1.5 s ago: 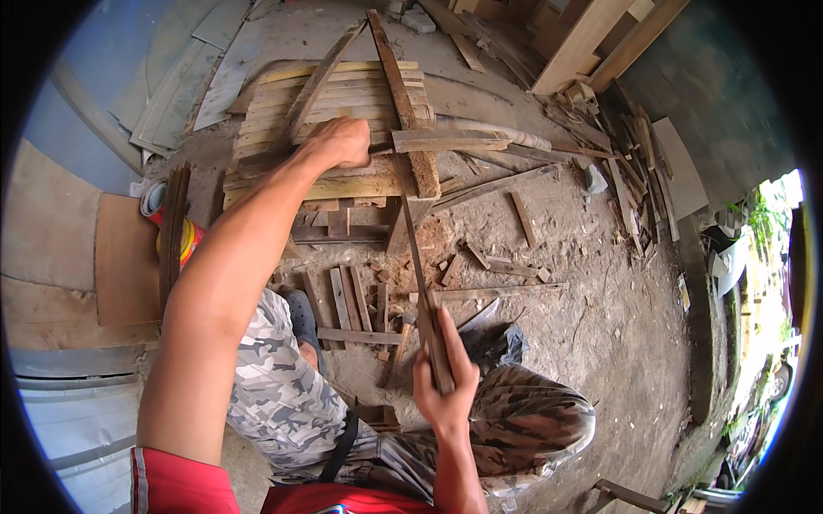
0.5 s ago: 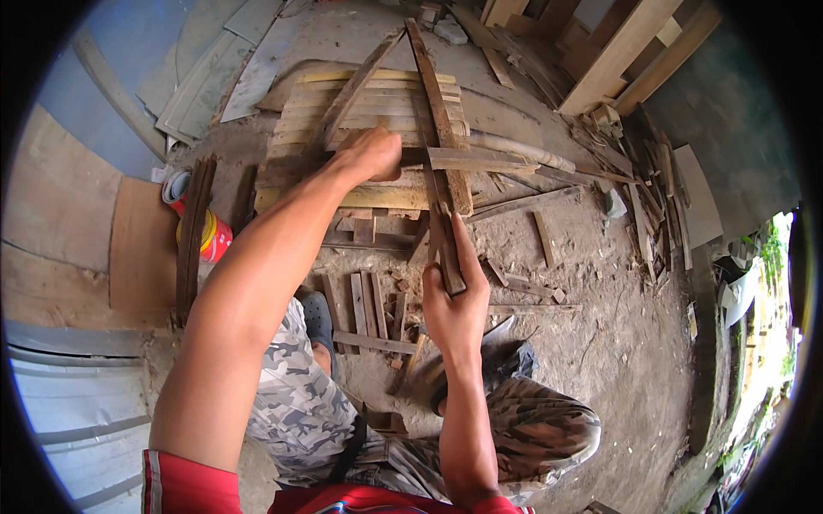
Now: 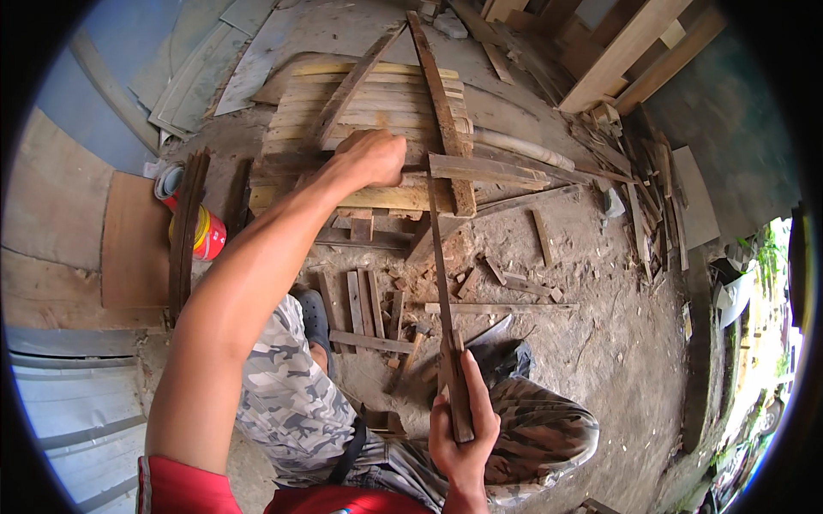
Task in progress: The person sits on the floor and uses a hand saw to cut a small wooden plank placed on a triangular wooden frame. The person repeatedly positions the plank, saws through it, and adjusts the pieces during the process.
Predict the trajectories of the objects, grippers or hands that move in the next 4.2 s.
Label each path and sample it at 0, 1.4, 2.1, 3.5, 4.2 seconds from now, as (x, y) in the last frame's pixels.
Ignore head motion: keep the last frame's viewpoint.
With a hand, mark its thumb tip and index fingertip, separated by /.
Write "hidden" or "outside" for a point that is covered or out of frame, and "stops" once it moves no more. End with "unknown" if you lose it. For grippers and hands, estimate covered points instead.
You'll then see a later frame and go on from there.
hand saw with wooden handle: (445, 308) (438, 277) (435, 180) (499, 296) (491, 292)
left hand: (393, 175)/(378, 169) (375, 161)/(378, 165) (385, 173)/(377, 166) (412, 160)/(412, 154) (409, 156)/(411, 143)
right hand: (446, 404)/(468, 351) (436, 359)/(463, 309) (425, 230)/(453, 181) (464, 389)/(497, 364) (457, 388)/(490, 361)

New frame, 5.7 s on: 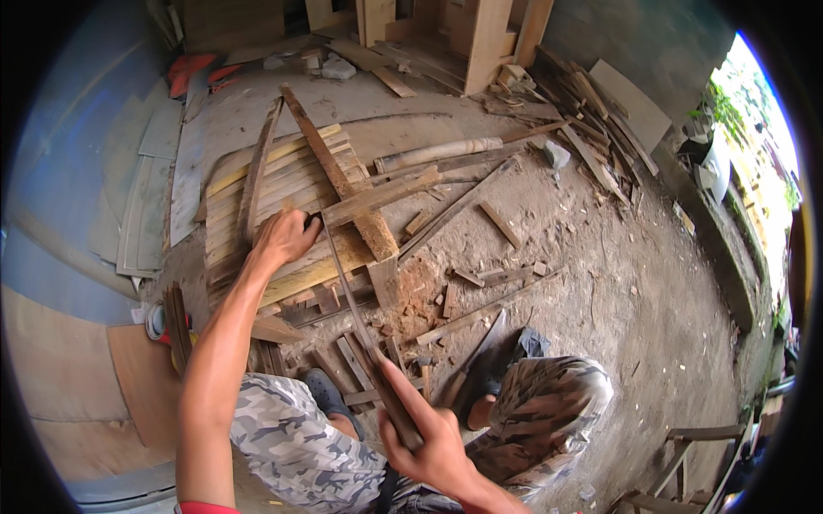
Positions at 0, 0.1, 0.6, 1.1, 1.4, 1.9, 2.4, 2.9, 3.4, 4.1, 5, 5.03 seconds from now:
hand saw with wooden handle: (360, 328) (346, 290) (362, 339) (380, 336) (383, 343) (339, 260) (373, 325) (361, 291) (388, 294) (393, 337) (368, 294) (381, 310)
narrow weathered wooden plank: (327, 217) (324, 214) (325, 220) (325, 220) (324, 223) (323, 216) (325, 223) (324, 216) (310, 206) (323, 220) stops
left hand: (319, 219)/(297, 236) (315, 218)/(292, 233) (314, 213)/(289, 238) (317, 208)/(305, 242) (320, 209)/(307, 242) (308, 204)/(308, 218) (320, 209)/(313, 238) (309, 207)/(304, 225) (309, 194)/(303, 226) (317, 238)/(301, 234) (301, 235)/(303, 233) (308, 238)/(306, 237)
right hand: (385, 418)/(390, 361) (364, 375)/(371, 314) (399, 443)/(402, 385) (415, 436)/(421, 382) (427, 457)/(426, 402) (365, 317)/(364, 263) (404, 400)/(406, 345) (390, 361)/(390, 306) (432, 380)/(433, 326) (427, 418)/(428, 367) (397, 353)/(395, 299) (409, 375)/(410, 322)

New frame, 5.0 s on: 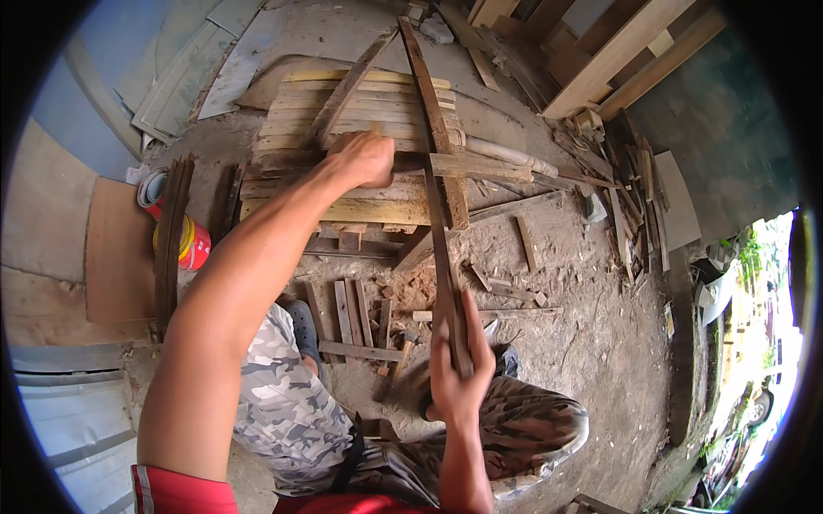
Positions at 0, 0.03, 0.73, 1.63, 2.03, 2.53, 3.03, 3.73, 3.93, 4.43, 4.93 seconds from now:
hand saw with wooden handle: (441, 257) (447, 278) (433, 171) (432, 164) (431, 191) (431, 257) (446, 317) (429, 179) (434, 191) (436, 279) (428, 178)
right hand: (442, 326)/(468, 274) (445, 353)/(473, 303) (438, 240)/(457, 194) (435, 222)/(451, 175) (420, 248)/(446, 201) (420, 329)/(448, 288) (449, 414)/(471, 375) (430, 228)/(449, 180) (431, 246)/(455, 196) (434, 364)/(457, 326) (423, 236)/(445, 189)

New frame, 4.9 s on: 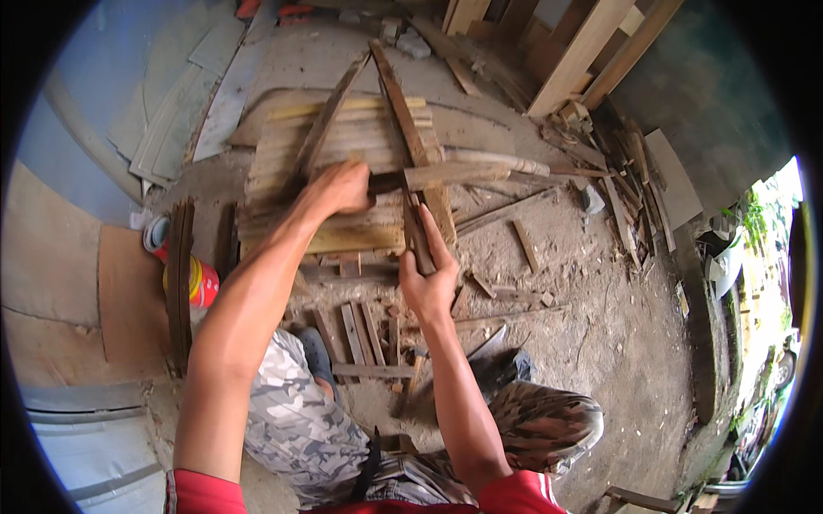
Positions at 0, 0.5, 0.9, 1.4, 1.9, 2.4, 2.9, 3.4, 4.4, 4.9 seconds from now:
hand saw with wooden handle: (409, 203) (402, 205) (410, 215) (409, 219) (413, 210) (463, 199) (505, 256) (517, 269) (488, 270) (449, 302)
narrow weathered wooden plank: (379, 182) (371, 189) (383, 190) (385, 196) (385, 199) (375, 202) (389, 199) (389, 194) (385, 180) (386, 181)
left hand: (360, 199)/(351, 191) (342, 190)/(346, 193) (353, 203)/(351, 201) (359, 209)/(352, 202) (357, 208)/(354, 207) (363, 215)/(360, 201) (392, 224)/(390, 184) (389, 170)/(357, 203) (387, 177)/(365, 183) (381, 174)/(350, 187)
right hand: (411, 258)/(427, 211) (409, 255)/(426, 206) (407, 276)/(430, 234) (400, 277)/(426, 238) (404, 259)/(433, 229) (457, 262)/(494, 217) (506, 331)/(528, 297) (508, 337)/(532, 300) (489, 344)/(510, 305) (449, 378)/(476, 332)

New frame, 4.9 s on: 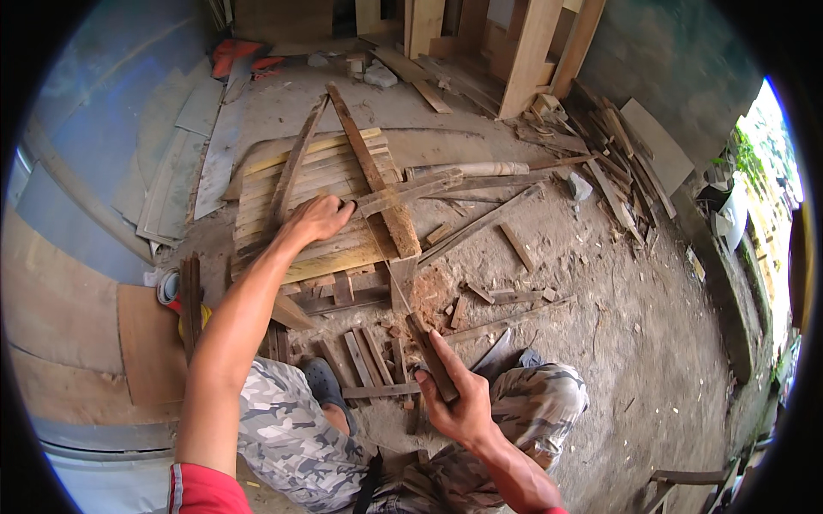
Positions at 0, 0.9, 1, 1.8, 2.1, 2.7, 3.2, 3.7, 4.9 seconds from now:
hand saw with wooden handle: (406, 306) (408, 323) (409, 324) (413, 320) (389, 279) (413, 322) (399, 299) (373, 234) (395, 293)
left hand: (348, 205)/(323, 221) (346, 204)/(321, 229) (348, 204)/(324, 227) (359, 203)/(336, 225) (355, 202)/(338, 220) (354, 204)/(341, 228) (352, 201)/(339, 226) (349, 202)/(343, 216) (346, 209)/(338, 231)
right hand: (421, 378)/(436, 330) (427, 408)/(441, 357) (430, 408)/(444, 358) (436, 398)/(447, 350) (409, 342)/(419, 296) (437, 405)/(449, 355) (412, 366)/(423, 316) (386, 279)/(395, 235) (409, 353)/(419, 307)

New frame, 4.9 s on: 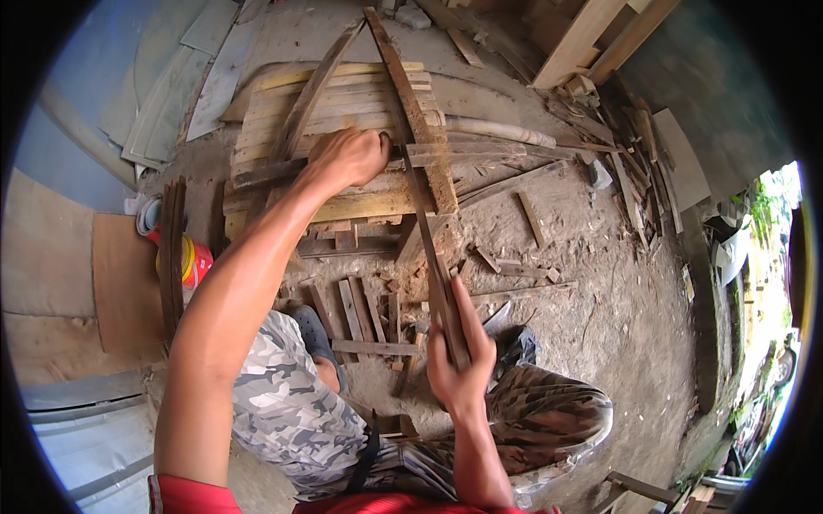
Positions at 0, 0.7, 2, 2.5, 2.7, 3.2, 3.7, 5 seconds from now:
hand saw with wooden handle: (431, 254) (426, 284) (440, 295) (420, 281) (422, 294) (437, 292) (415, 289) (410, 204)
left hand: (374, 144)/(359, 169) (375, 133)/(358, 162) (390, 141)/(372, 174) (376, 141)/(358, 166) (380, 134)/(356, 162) (380, 157)/(351, 159) (384, 150)/(346, 157) (370, 137)/(341, 149)
right hand: (436, 326)/(457, 276) (434, 380)/(454, 340) (445, 377)/(469, 325) (422, 358)/(442, 316) (431, 379)/(451, 338) (441, 378)/(464, 325) (418, 385)/(440, 340) (395, 293)/(427, 236)

